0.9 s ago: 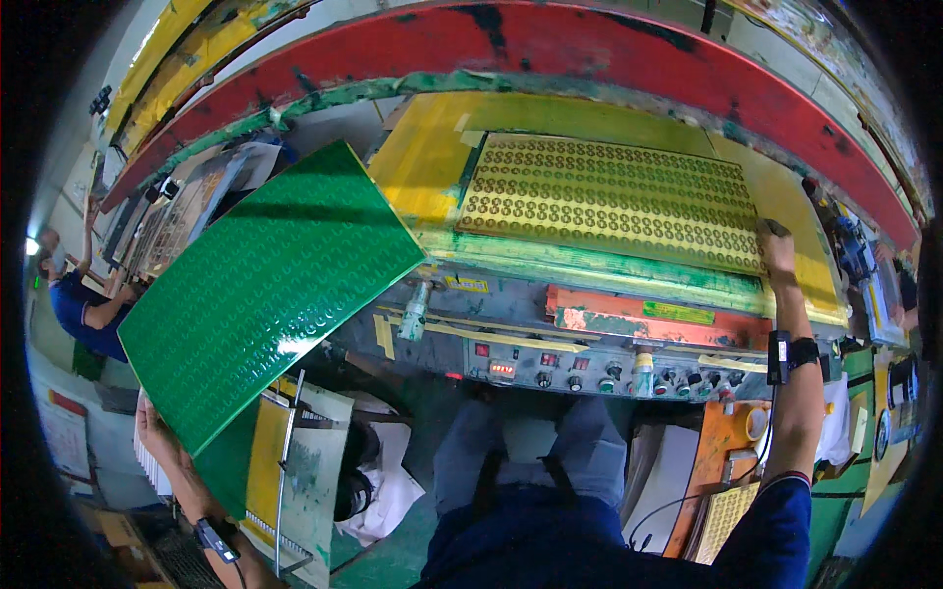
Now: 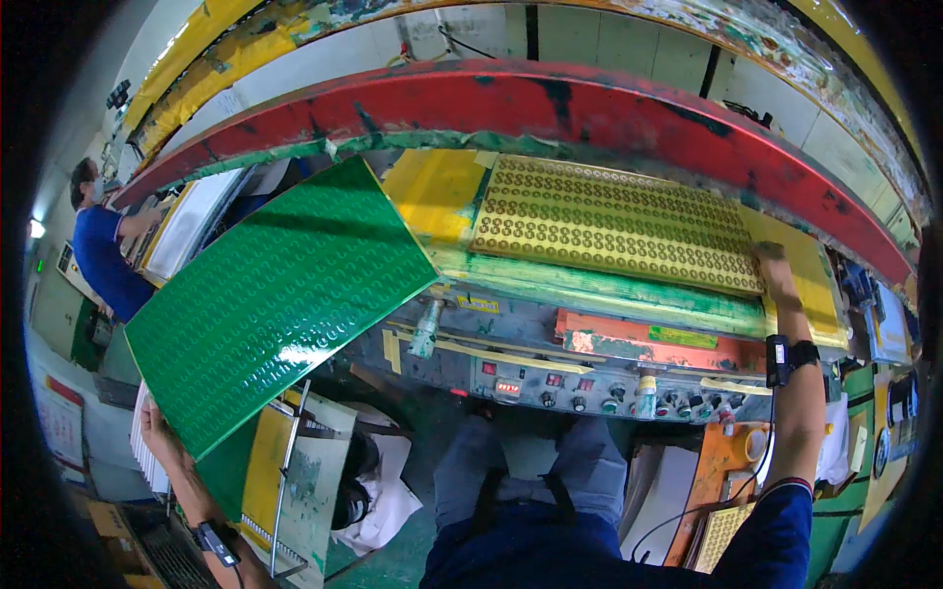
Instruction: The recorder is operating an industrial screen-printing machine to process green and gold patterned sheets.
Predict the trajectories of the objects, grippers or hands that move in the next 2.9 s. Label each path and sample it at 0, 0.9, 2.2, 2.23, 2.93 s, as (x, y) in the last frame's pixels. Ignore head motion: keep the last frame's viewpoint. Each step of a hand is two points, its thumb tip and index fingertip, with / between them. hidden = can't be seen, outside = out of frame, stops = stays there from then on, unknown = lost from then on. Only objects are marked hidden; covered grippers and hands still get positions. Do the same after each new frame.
glossy green patterned sheet: (277, 299) (259, 335) (236, 502) (235, 501) (176, 452)
left hand: (153, 400)/(156, 389) (168, 446)/(171, 439) (218, 574)/(199, 575) (219, 573)/(199, 574) (183, 534)/(172, 524)
right hand: (758, 250)/(757, 248) (431, 201)/(416, 211) (304, 399)/(284, 370) (302, 399)/(282, 372) (212, 379)/(195, 358)

